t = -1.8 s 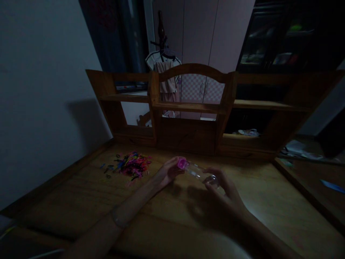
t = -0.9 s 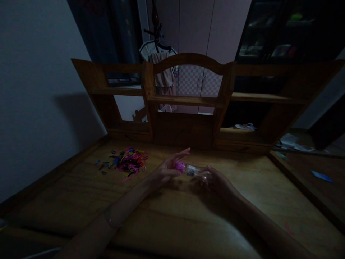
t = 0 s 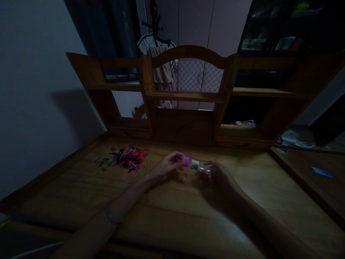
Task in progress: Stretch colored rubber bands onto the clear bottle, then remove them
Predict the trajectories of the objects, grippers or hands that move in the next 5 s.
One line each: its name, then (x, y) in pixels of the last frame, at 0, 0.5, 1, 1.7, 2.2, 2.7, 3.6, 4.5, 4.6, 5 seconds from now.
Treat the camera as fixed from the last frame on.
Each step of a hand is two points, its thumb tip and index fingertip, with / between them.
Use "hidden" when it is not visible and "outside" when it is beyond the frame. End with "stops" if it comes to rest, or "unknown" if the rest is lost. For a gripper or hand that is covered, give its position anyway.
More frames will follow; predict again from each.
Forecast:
clear plastic bottle: (200, 167) (199, 168) (202, 171) (201, 171) (201, 170) (194, 168) (192, 175) (196, 172) (196, 168) (196, 171)
pink bottle cap: (185, 161) (184, 163) (187, 165) (186, 165) (187, 163) (179, 156) (178, 164) (185, 157) (187, 153) (184, 157)
left hand: (185, 162)/(186, 159) (187, 163)/(188, 163) (190, 170)/(191, 161) (190, 172)/(191, 162) (191, 169)/(191, 161) (181, 153)/(183, 155) (185, 161)/(181, 168) (179, 154)/(185, 157) (180, 153)/(186, 154) (178, 153)/(179, 152)
right hand: (213, 160)/(205, 165) (211, 162)/(205, 165) (211, 161)/(206, 170) (209, 163)/(205, 172) (209, 163)/(204, 177) (203, 170)/(201, 166) (192, 187)/(194, 181) (192, 182)/(192, 181) (195, 177)/(193, 176) (194, 180)/(194, 181)

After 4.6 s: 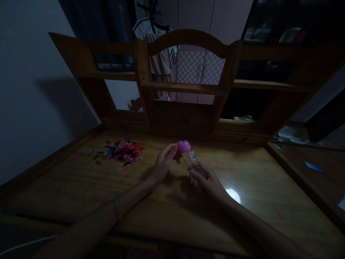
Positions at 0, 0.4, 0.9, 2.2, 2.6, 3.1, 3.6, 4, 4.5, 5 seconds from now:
clear plastic bottle: (193, 162) (193, 165) (191, 167) (196, 165) (196, 164) (201, 159) (201, 160) (200, 161) (204, 157) (204, 156)
pink bottle cap: (184, 147) (181, 151) (178, 154) (181, 155) (180, 154) (184, 148) (184, 148) (184, 149) (190, 144) (190, 143)
left hand: (177, 146)/(183, 148) (175, 146)/(176, 145) (170, 146)/(169, 145) (180, 153)/(181, 151) (179, 151)/(182, 149) (179, 151)/(182, 148) (179, 151)/(183, 150) (179, 153)/(184, 142) (186, 169)/(184, 141) (169, 145)/(173, 140)
right hand: (192, 171)/(190, 170) (190, 174)/(190, 174) (190, 175)/(192, 177) (198, 172)/(198, 156) (195, 172)/(195, 161) (198, 167)/(199, 157) (198, 167)/(199, 159) (198, 167)/(199, 161) (202, 162)/(202, 160) (202, 162)/(202, 158)

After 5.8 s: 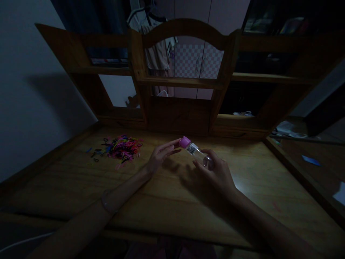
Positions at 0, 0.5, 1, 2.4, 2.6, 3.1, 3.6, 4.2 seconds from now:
clear plastic bottle: (198, 154) (196, 154) (193, 157) (196, 159) (200, 165) (202, 172) (196, 169) (193, 160)
pink bottle cap: (184, 142) (183, 141) (178, 146) (184, 148) (192, 164) (195, 169) (188, 163) (185, 149)
left hand: (174, 147)/(182, 140) (178, 150)/(181, 135) (173, 142)/(177, 142) (177, 149)/(185, 141) (186, 167)/(196, 155) (187, 177)/(197, 157) (191, 175)/(193, 153) (184, 156)/(186, 140)
right hand: (198, 162)/(201, 154) (197, 164)/(198, 149) (197, 165)/(197, 150) (195, 167)/(194, 153) (195, 170)/(191, 156) (191, 177)/(190, 167) (190, 176)/(191, 167) (192, 172)/(195, 167)

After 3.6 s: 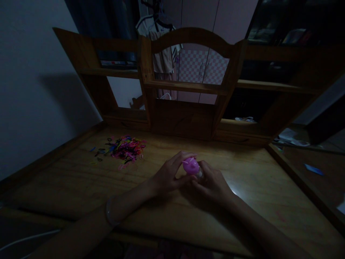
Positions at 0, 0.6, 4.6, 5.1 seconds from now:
clear plastic bottle: (199, 173) (196, 164) (39, 167) (39, 167)
pink bottle cap: (191, 166) (188, 153) (68, 152) (68, 152)
left hand: (194, 179)/(197, 156) (188, 159)/(190, 144) unknown
right hand: (192, 180)/(194, 170) (195, 176)/(198, 171) (202, 167)/(199, 169) (192, 164)/(189, 164)

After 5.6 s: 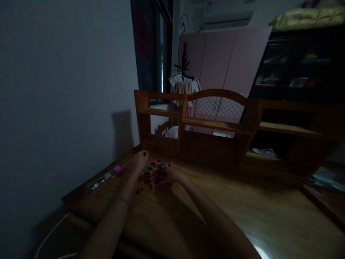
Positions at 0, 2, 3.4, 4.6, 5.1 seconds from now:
left hand: (149, 152)/(149, 155) (142, 150)/(145, 156) (154, 159)/(154, 165) (150, 155)/(151, 161) (149, 155)/(150, 160)

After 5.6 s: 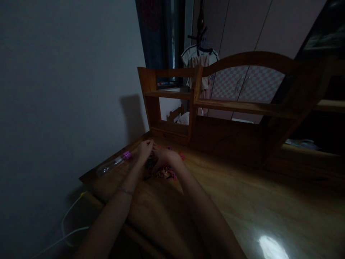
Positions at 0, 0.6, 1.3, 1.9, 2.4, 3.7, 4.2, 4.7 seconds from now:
left hand: (154, 141)/(156, 145) (153, 140)/(155, 144) (153, 139)/(155, 145) (166, 143)/(169, 142) (166, 147)/(167, 147) (149, 136)/(154, 143) stops
right hand: (156, 172)/(152, 155) (162, 151)/(160, 150) (165, 173)/(161, 162) (163, 149)/(162, 143) (169, 144)/(168, 141) (155, 164)/(152, 160) (166, 153)/(161, 153) (167, 150)/(159, 149)

